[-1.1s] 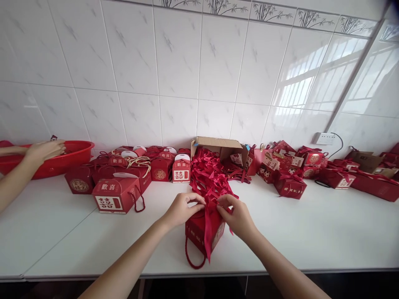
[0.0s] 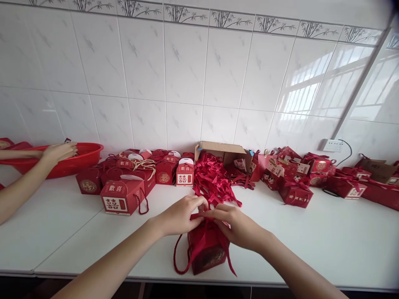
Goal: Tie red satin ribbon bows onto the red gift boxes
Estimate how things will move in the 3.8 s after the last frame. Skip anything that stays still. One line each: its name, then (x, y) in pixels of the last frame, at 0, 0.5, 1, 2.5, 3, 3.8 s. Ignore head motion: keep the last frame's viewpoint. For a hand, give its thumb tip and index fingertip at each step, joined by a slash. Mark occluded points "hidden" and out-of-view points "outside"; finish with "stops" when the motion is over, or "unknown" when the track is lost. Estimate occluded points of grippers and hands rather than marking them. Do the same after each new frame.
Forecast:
left hand: (201, 217)/(209, 215) (200, 221)/(202, 221) (206, 222)/(202, 227) (213, 213)/(201, 219) (215, 218)/(206, 221) (213, 216)/(210, 218)
right hand: (219, 220)/(203, 220) (218, 224)/(203, 231) (219, 222)/(204, 232) (219, 211)/(222, 214) (223, 208)/(235, 213) (219, 212)/(223, 215)

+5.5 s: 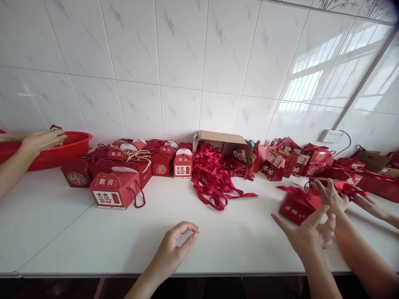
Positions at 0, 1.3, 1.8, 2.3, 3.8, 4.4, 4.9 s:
red gift box with gold emblem: (299, 208) (292, 186) stops
red satin ribbon: (302, 194) (295, 177) stops
red gift box with white double-happiness label: (115, 189) (115, 189) (118, 190) (126, 202) (204, 241) (202, 242) (199, 243)
red satin ribbon: hidden (219, 233) (237, 243) (265, 268) (243, 251) (229, 248) (243, 235)
left hand: (197, 233)/(199, 236) (206, 257)/(221, 246) (138, 199)/(109, 185) (132, 204)/(104, 193) (207, 219)/(212, 213) (196, 199)/(199, 202) (187, 223)/(185, 216)
right hand: (269, 213)/(315, 203) (233, 294)/(210, 262) (263, 255)/(255, 259) (285, 245)/(276, 235) (222, 210)/(223, 207) (210, 206)/(207, 208) (263, 186)/(261, 194)

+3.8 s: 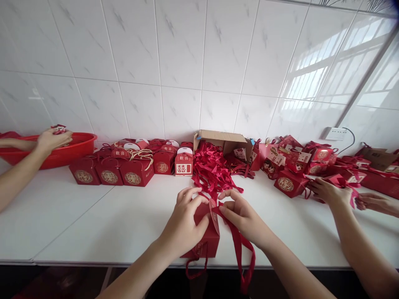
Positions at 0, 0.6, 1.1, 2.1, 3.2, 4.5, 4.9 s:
red satin ribbon: (239, 241) (225, 237) (235, 220) (209, 235) (223, 216) (204, 220) (204, 213)
left hand: (205, 212)/(210, 206) (194, 192)/(197, 196) (186, 215)/(184, 209) (182, 200)/(178, 214) (190, 202)/(180, 215) (188, 211)/(182, 230) (170, 226)/(174, 229)
right hand: (219, 203)/(220, 201) (208, 199)/(205, 201) (253, 177)/(251, 184) (186, 209)/(186, 218) (223, 216)/(219, 209) (222, 209)/(230, 224) (249, 220)/(247, 223)

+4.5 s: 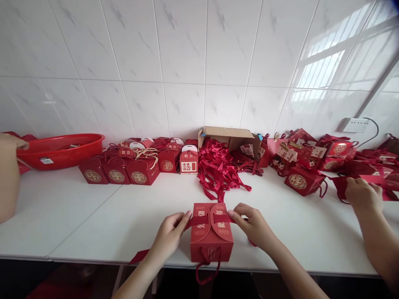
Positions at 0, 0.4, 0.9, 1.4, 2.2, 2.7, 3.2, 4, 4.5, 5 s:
red satin ribbon: (211, 219) (210, 212) (211, 211) (213, 213) (211, 208) (211, 204) (212, 204) (218, 170) (213, 184) (213, 187)
left hand: (194, 211)/(188, 230) (175, 226)/(179, 229) (178, 222)/(186, 221) (175, 219)/(177, 209) (157, 181)/(155, 176) (194, 153)/(196, 146) (205, 154)/(211, 152) (226, 164)/(221, 182) (216, 171)/(213, 186) (178, 195)/(179, 183)
right hand: (229, 209)/(238, 225) (259, 222)/(257, 223) (238, 231)/(231, 220) (282, 198)/(281, 192) (261, 185)/(260, 190) (245, 160)/(244, 167) (246, 155)/(240, 151) (228, 170)/(223, 171) (236, 180)/(217, 182) (262, 193)/(251, 186)

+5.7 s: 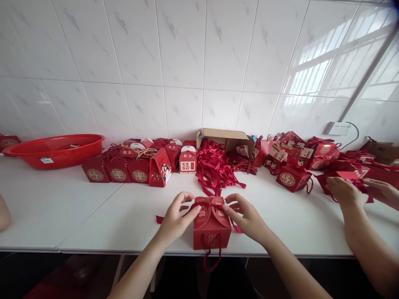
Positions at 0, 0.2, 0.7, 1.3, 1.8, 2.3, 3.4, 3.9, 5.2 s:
red satin ribbon: (209, 203) (211, 206) (210, 206) (210, 208) (218, 196) (215, 199) (213, 187) (206, 199) (212, 203)
left hand: (198, 205)/(195, 202) (203, 207)/(196, 200) (204, 210)/(194, 207) (201, 210)/(189, 206) (212, 193)/(207, 176) (204, 207)/(200, 197) (212, 180)/(215, 175) (204, 200)/(203, 200) (207, 200)/(209, 200)
right hand: (226, 205)/(226, 205) (219, 205)/(226, 208) (220, 202)/(228, 213) (234, 200)/(239, 215) (229, 195)/(228, 200) (216, 199)/(218, 206) (207, 200)/(206, 211) (209, 200)/(206, 197) (217, 199)/(211, 201)

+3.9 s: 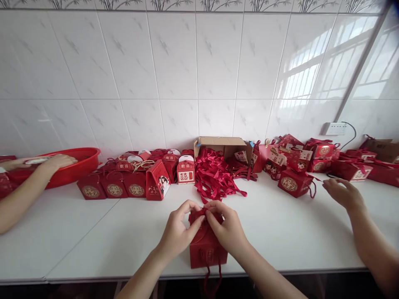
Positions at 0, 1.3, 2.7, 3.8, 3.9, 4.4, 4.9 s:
red gift box with white double-happiness label: (208, 242) (206, 241) (209, 250) (206, 258) stops
red satin ribbon: (204, 213) (210, 217) (213, 223) (211, 238) (211, 237) (213, 234) (215, 228)
left hand: (201, 214)/(201, 214) (205, 214)/(208, 214) (199, 216)/(203, 221) (201, 223)/(205, 229) (201, 220)/(203, 229) (206, 220)/(208, 223) (213, 217)/(203, 224)
right hand: (207, 214)/(204, 211) (216, 213)/(210, 215) (222, 217)/(209, 217) (222, 231)/(201, 237) (223, 231)/(201, 237) (221, 228)/(208, 234) (218, 216)/(218, 219)

